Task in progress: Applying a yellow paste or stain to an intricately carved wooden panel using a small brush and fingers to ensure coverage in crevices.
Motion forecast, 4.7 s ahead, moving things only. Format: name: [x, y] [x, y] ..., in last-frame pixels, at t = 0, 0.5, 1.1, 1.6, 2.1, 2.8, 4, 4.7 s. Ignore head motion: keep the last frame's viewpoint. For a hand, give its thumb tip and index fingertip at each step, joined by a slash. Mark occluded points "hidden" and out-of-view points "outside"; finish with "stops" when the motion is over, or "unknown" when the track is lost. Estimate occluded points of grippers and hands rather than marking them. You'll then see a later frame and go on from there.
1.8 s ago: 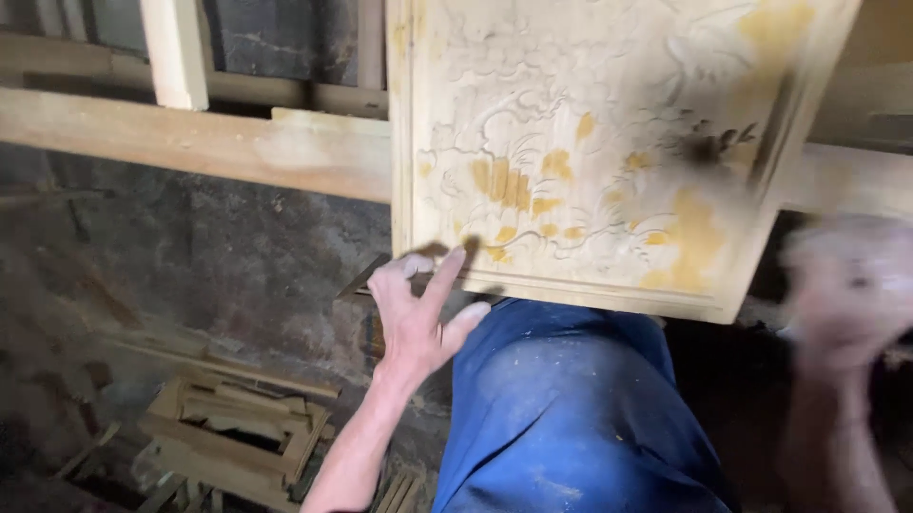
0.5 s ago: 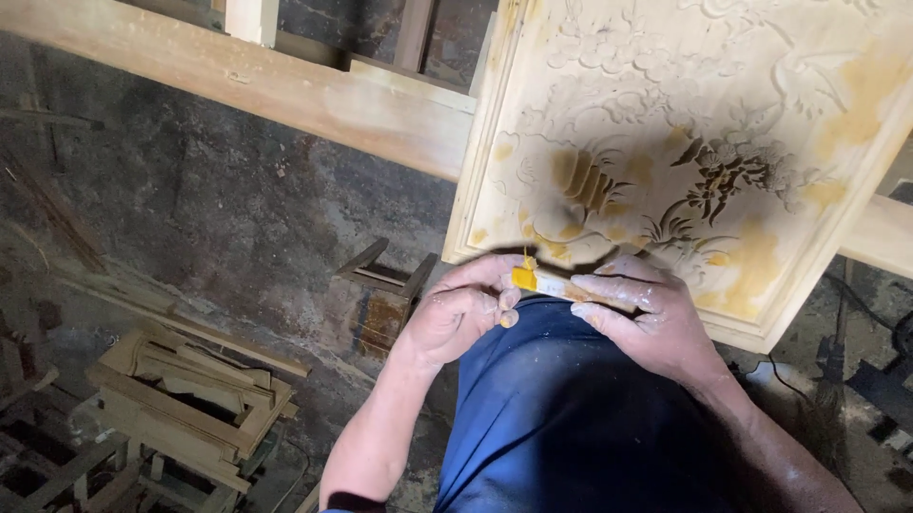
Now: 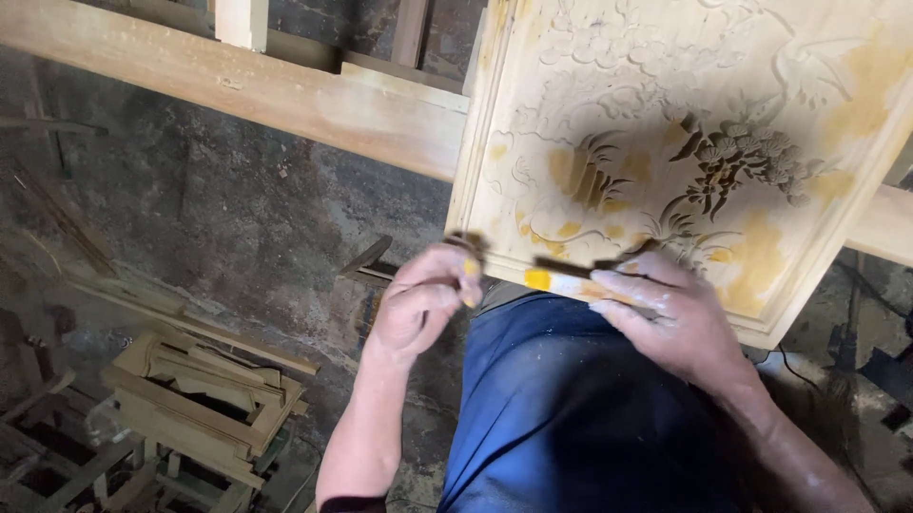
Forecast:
small wooden-handled brush with yellow tip: [588, 289] [657, 287] [681, 286] [685, 283] [681, 280] [682, 278] [679, 280] [698, 283]
left hand: [462, 297]/[479, 266] [485, 262]/[498, 221] [521, 262]/[505, 215] [530, 280]/[506, 222] [538, 276]/[520, 216] [514, 294]/[504, 249] [570, 308]/[555, 267] [556, 306]/[546, 266]
right hand: [595, 301]/[594, 277] [658, 302]/[661, 278] [677, 303]/[683, 277] [683, 297]/[688, 272] [683, 295]/[684, 271] [681, 292]/[684, 267] [678, 296]/[684, 272] [694, 298]/[704, 273]

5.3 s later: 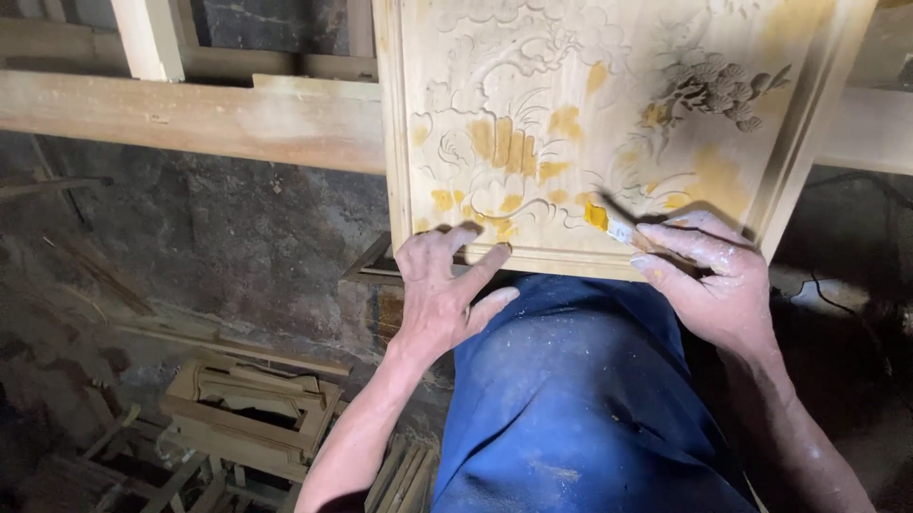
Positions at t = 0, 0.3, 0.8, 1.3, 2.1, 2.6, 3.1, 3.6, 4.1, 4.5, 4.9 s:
small wooden-handled brush with yellow tip: [638, 239] [681, 244] [740, 241] [802, 241] [808, 257] [787, 263] [713, 305] [699, 305] [668, 224] stops
left hand: [521, 289]/[508, 247] [527, 284]/[510, 237] [615, 288]/[629, 270] [620, 291]/[630, 273] [614, 319]/[607, 322] [608, 346]/[617, 357] [626, 357]/[632, 336] [601, 362]/[610, 342] [450, 301]/[424, 272] [447, 297]/[417, 266] [447, 296]/[418, 267]
right hand: [638, 255]/[643, 230] [676, 259]/[687, 232] [731, 259]/[750, 233] [799, 256]/[811, 234] [805, 276]/[809, 247] [792, 282]/[784, 260] [735, 315]/[727, 302] [709, 313]/[703, 302] [675, 239]/[674, 217] stops

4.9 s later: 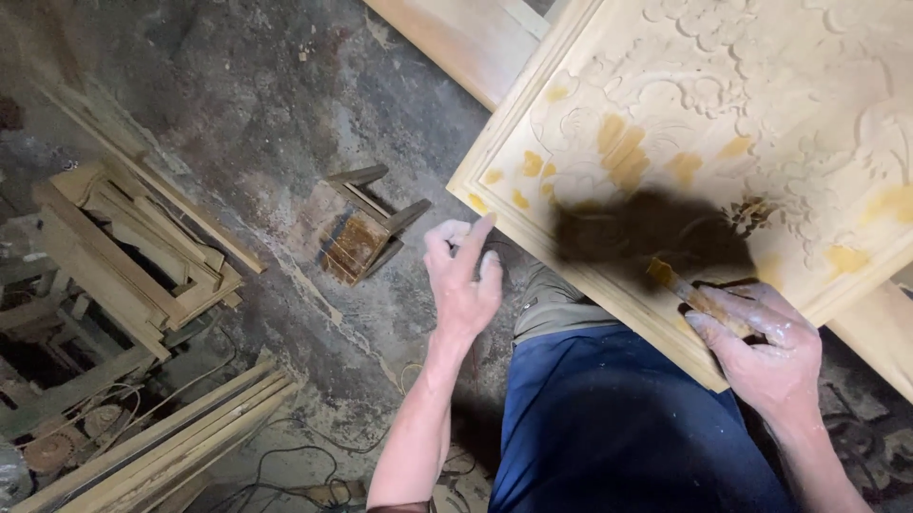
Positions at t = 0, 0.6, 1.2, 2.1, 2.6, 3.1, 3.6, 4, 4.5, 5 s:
small wooden-handled brush with yellow tip: [699, 301] [700, 298] [670, 305] [684, 321] [744, 273] [745, 272] [737, 270] [724, 270] [714, 270] [723, 270]
left hand: [478, 249]/[477, 207] [461, 237]/[466, 199] [564, 302]/[575, 271] [545, 363]/[555, 338] [436, 216]/[447, 179] [520, 165]/[568, 125] [540, 161]/[579, 136] [549, 153]/[577, 118] [565, 152]/[584, 137] [586, 137]/[606, 102]
right hand: [693, 314]/[705, 295] [698, 313]/[707, 293] [686, 314]/[692, 298] [689, 337]/[692, 325] [725, 276]/[746, 270] [733, 273]/[742, 273] [720, 269]/[755, 267] [715, 273]/[743, 271] [710, 275]/[737, 272] [715, 268]/[742, 271]

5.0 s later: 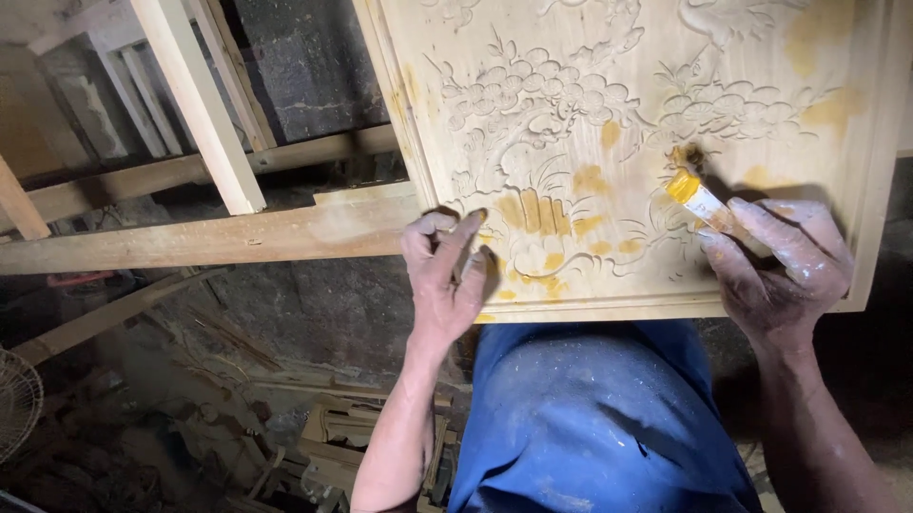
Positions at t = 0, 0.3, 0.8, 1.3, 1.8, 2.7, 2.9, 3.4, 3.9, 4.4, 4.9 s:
small wooden-handled brush with yellow tip: [720, 218] [720, 220] [719, 221] [716, 220] [715, 221] [710, 218] [711, 221] [690, 220] [559, 249] [506, 267] [490, 280]
left hand: [481, 256]/[476, 215] [487, 256]/[489, 222] [510, 257]/[504, 221] [526, 249]/[521, 212] [544, 269]/[526, 230] [582, 235]/[518, 153] [600, 233]/[525, 152] [580, 258]/[576, 206] [546, 255]/[559, 239] [493, 280]/[505, 278] [473, 293]/[486, 292]
right hand: [713, 221]/[739, 206] [708, 234]/[739, 210] [708, 236]/[741, 214] [705, 236]/[738, 212] [706, 237]/[739, 216] [702, 229]/[737, 212] [701, 229]/[736, 213] [675, 246]/[700, 216] [558, 266]/[561, 241] [544, 260]/[549, 241] [512, 281]/[497, 265]

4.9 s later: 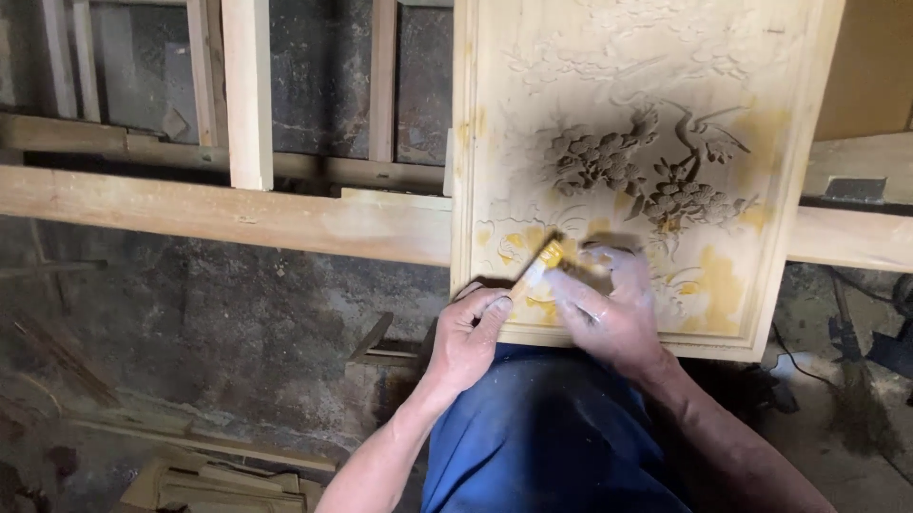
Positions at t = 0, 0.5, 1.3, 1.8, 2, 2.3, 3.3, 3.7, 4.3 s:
small wooden-handled brush with yellow tip: [522, 286] [445, 275] [443, 277] [464, 279] [465, 278] [449, 272] [443, 280] stops
left hand: [505, 295]/[516, 297] [439, 289]/[450, 289] [437, 291]/[451, 293] [456, 290]/[462, 280] [459, 290]/[463, 280] [444, 288]/[448, 280] [438, 289]/[446, 281] stops
right hand: [552, 285]/[547, 268] [521, 219]/[488, 211] [507, 250]/[487, 217] [511, 284]/[486, 254] [510, 287]/[481, 254] [518, 283]/[496, 261] [492, 200]/[478, 154] [481, 207]/[476, 147] [476, 208]/[481, 150]

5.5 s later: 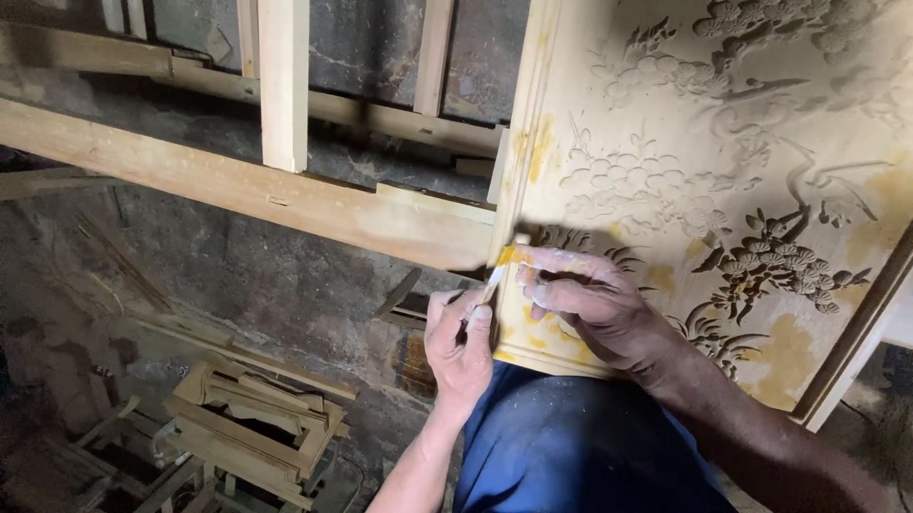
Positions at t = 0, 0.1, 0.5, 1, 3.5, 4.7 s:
small wooden-handled brush with yellow tip: [486, 292] [485, 292] [480, 284] [472, 293] [451, 309] [460, 308]
left hand: [483, 304]/[486, 291] [483, 305]/[482, 291] [472, 299]/[465, 290] [474, 310]/[465, 299] [455, 329]/[445, 315] [463, 323]/[451, 311]
right hand: [531, 289]/[506, 252] [534, 294]/[510, 255] [541, 290]/[522, 257] [514, 200]/[533, 138] [525, 169]/[535, 127] [504, 302]/[486, 269]

